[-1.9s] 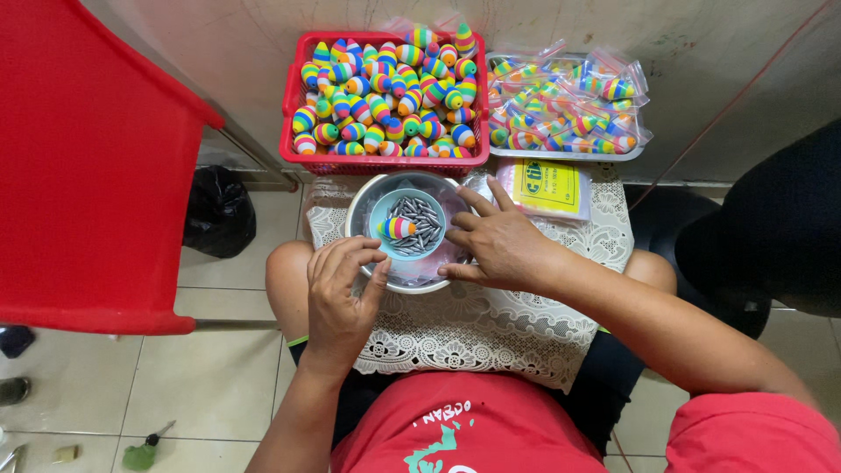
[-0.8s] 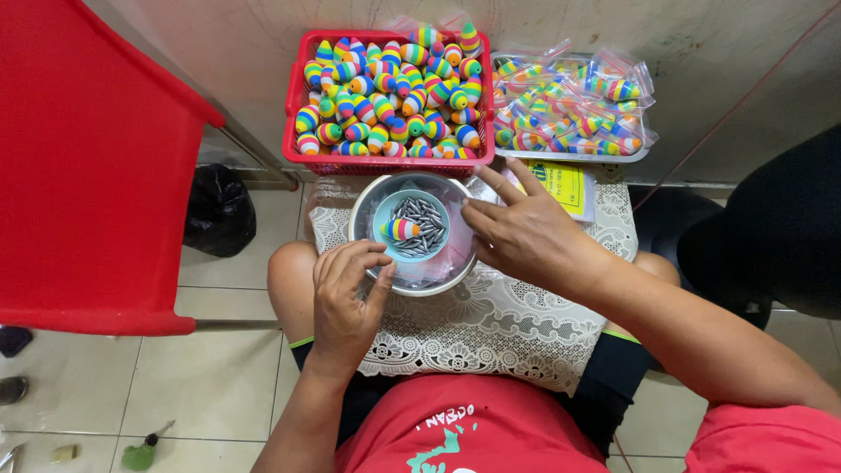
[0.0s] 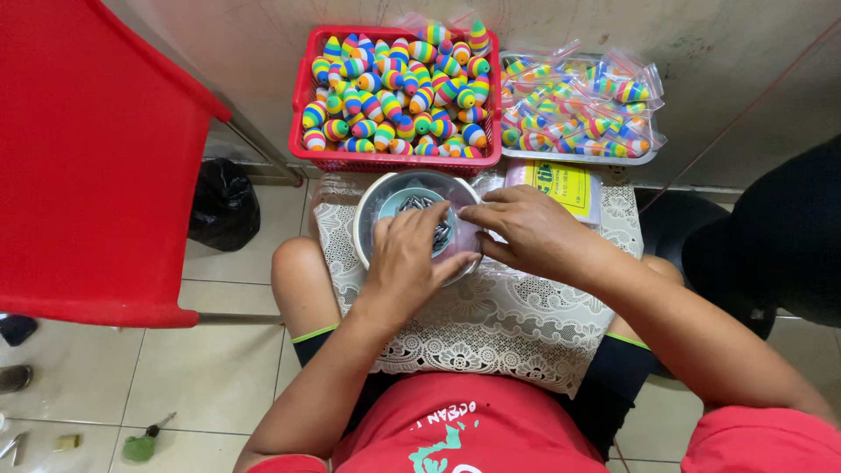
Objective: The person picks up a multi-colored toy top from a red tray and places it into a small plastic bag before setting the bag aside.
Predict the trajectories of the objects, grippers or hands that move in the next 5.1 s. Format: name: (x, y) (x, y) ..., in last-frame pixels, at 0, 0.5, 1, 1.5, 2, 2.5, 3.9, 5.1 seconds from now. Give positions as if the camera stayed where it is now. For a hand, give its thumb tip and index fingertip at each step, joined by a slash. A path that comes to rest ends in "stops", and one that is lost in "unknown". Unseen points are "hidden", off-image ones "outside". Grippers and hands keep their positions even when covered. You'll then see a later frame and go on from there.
small clear zip bag: (453, 223) (435, 226) (421, 230) (429, 243) (454, 226) (457, 127) (425, 137) (427, 161)
left hand: (472, 259)/(447, 205) (435, 238)/(432, 217) (412, 226)/(416, 225) (412, 222)/(422, 228) (446, 235)/(445, 207) (432, 135)/(437, 129) (402, 151)/(404, 142) (442, 165)/(414, 131)
right hand: (480, 234)/(466, 221) (483, 239)/(461, 196) (506, 221)/(498, 193) (453, 266)/(455, 265) (495, 202)/(495, 203) (486, 127)/(484, 115) (459, 107)/(456, 135) (445, 134)/(446, 151)

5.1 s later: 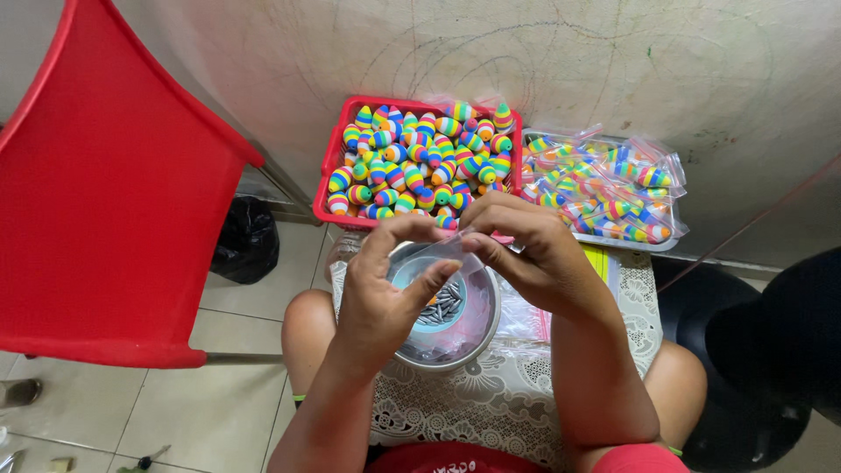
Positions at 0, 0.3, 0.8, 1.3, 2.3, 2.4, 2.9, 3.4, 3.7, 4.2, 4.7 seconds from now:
small clear zip bag: (444, 256) (434, 240) (433, 242) (426, 247) (429, 263) (428, 263) (446, 250) (440, 239) (444, 240) (451, 242) (452, 239)
left hand: (459, 265)/(435, 226) (431, 243)/(428, 238) (424, 249)/(430, 231) (408, 257)/(426, 244) (408, 266)/(443, 264) (404, 267)/(442, 265) (436, 268)/(447, 235) (428, 248)/(411, 221) (439, 258)/(438, 252) (423, 248)/(431, 244) (437, 256)/(439, 243)
right hand: (464, 236)/(464, 248) (493, 234)/(491, 187) (447, 257)/(449, 228) (432, 278)/(419, 251) (442, 274)/(427, 275) (442, 276)/(427, 278) (444, 276)/(445, 257) (462, 236)/(456, 227) (471, 228)/(460, 219) (480, 234)/(475, 232) (484, 228)/(479, 237)

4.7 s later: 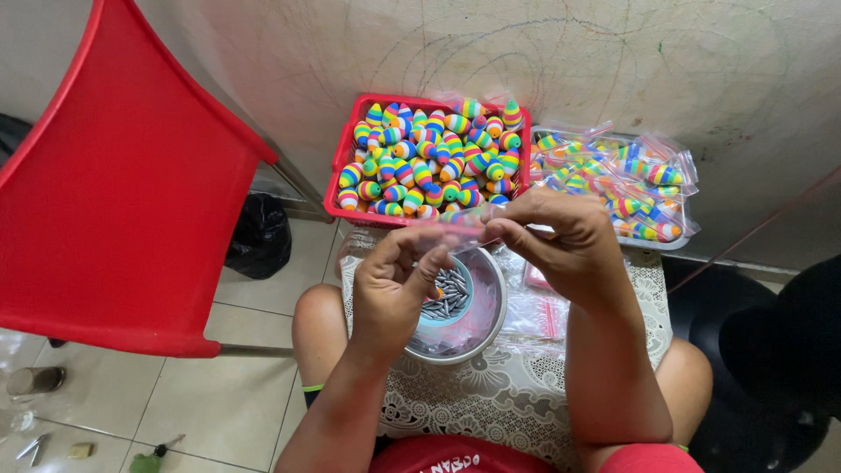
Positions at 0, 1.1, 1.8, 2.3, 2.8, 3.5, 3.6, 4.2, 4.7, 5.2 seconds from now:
rainbow-striped toy top: (435, 292) (435, 292) (435, 292) (435, 292) (435, 292) (423, 290) (420, 287) (449, 268) (534, 262) (513, 254)
small clear zip bag: (459, 231) (461, 230) (444, 244) (434, 243) (405, 261) (363, 277) (367, 280) (393, 286) (422, 282) (442, 263)
left hand: (444, 248)/(445, 236) (478, 280)/(446, 229) (467, 251)/(454, 217) (454, 242)/(445, 213) (434, 261)/(419, 232) (364, 274)/(376, 257) (379, 285)/(375, 251) (423, 295)/(394, 256) (445, 288)/(421, 255) (466, 277)/(442, 235)
right hand: (490, 221)/(485, 229) (482, 240)/(471, 237) (459, 260)/(441, 251) (447, 272)/(429, 244) (498, 255)/(477, 246) (426, 299)/(430, 280) (426, 298)/(426, 280) (452, 287)/(442, 250) (517, 289)/(554, 243) (525, 288)/(541, 234)

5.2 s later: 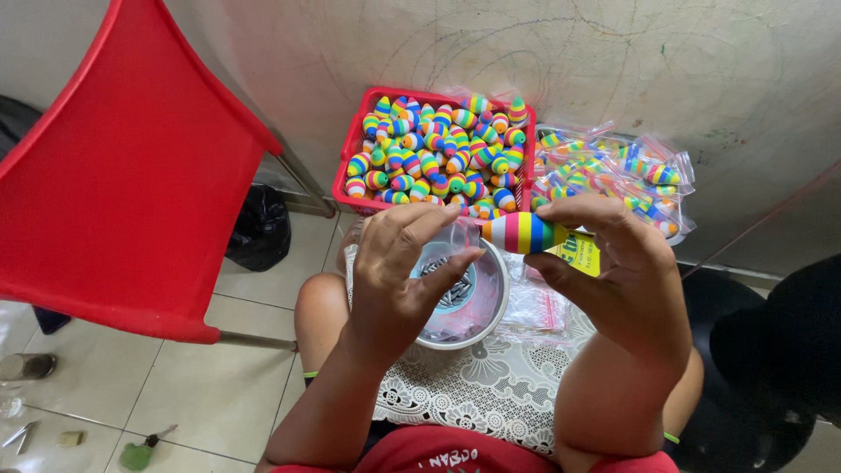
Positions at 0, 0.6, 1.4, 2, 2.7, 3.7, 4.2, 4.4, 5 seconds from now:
rainbow-striped toy top: (523, 233) (483, 228) (441, 237) (429, 229) (445, 238) (460, 246) (473, 258) stops
small clear zip bag: (453, 240) (454, 232) (454, 232) (446, 231) (462, 237) (466, 242) (479, 247) stops
left hand: (476, 256)/(455, 213) (480, 251)/(459, 208) (477, 249)/(452, 201) (458, 248)/(441, 206) (472, 263)/(458, 218) (464, 235)/(464, 239) (475, 236)/(478, 235) (476, 238)/(476, 237) (472, 238)/(473, 226)
right hand: (532, 267)/(550, 215) (505, 253)/(516, 218) (469, 250)/(469, 247) (474, 260)/(472, 254) (488, 262)/(496, 261) (497, 254)/(494, 254) (499, 256)/(506, 222) (496, 254)/(503, 232) (492, 255)/(503, 258)

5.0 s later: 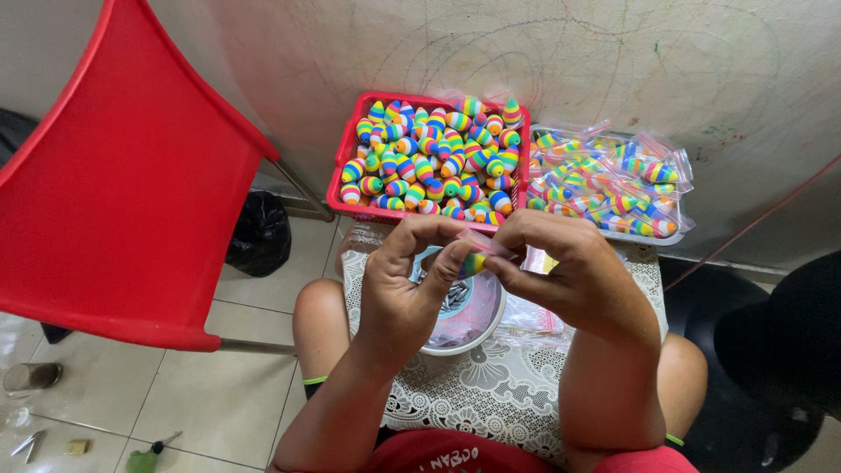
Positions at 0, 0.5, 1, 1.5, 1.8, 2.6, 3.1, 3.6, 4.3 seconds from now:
left hand: (463, 248)/(464, 236) (466, 250)/(466, 225) (473, 253)/(478, 247) (478, 254)/(478, 246) (479, 256)/(477, 251) (480, 256)/(478, 254) (481, 257)/(479, 257) (476, 254)/(475, 250) (475, 251)/(472, 253)
right hand: (484, 264)/(496, 267) (487, 262)/(484, 255) (489, 255)/(488, 252) (484, 254)/(488, 249) (484, 257)/(487, 253) (486, 257)/(487, 257) (491, 258)/(492, 260) (484, 254)/(485, 252) (482, 258)/(494, 266)

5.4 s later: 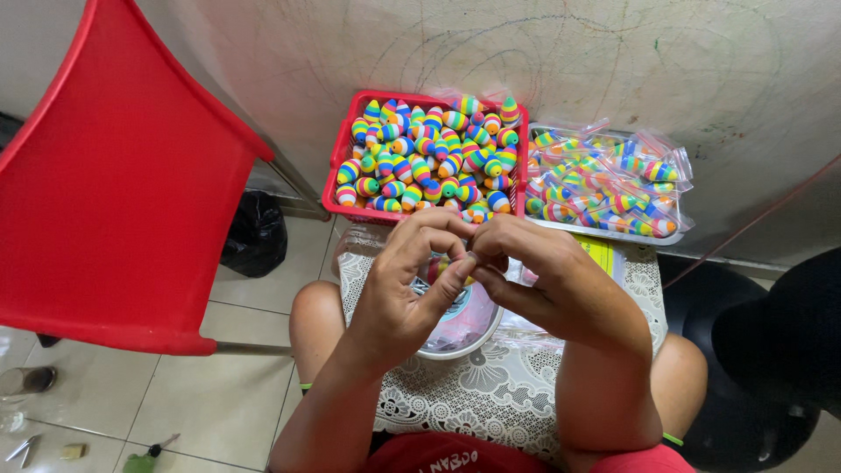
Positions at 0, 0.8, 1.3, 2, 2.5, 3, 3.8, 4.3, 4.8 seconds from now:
rainbow-striped toy top: (445, 271) (434, 261) (427, 260) (393, 307) (410, 331) (566, 259) (617, 154) (611, 151) (610, 149)
small clear zip bag: (457, 264) (445, 258) (439, 257) (404, 303) (423, 328) (572, 259) (617, 148) (612, 145) (609, 142)
left hand: (468, 263)/(463, 266) (442, 250)/(439, 254) (435, 244)/(430, 250) (395, 299)/(394, 299) (429, 332)/(427, 323) (416, 320)/(411, 299) (403, 315)/(402, 302) stops
right hand: (471, 270)/(474, 272) (467, 273)/(473, 274) (468, 274)/(476, 276) (406, 319)/(403, 294) (434, 339)/(424, 323) (581, 263)/(572, 265) (625, 137)/(625, 137) (629, 138)/(625, 135) (600, 145)/(618, 128)

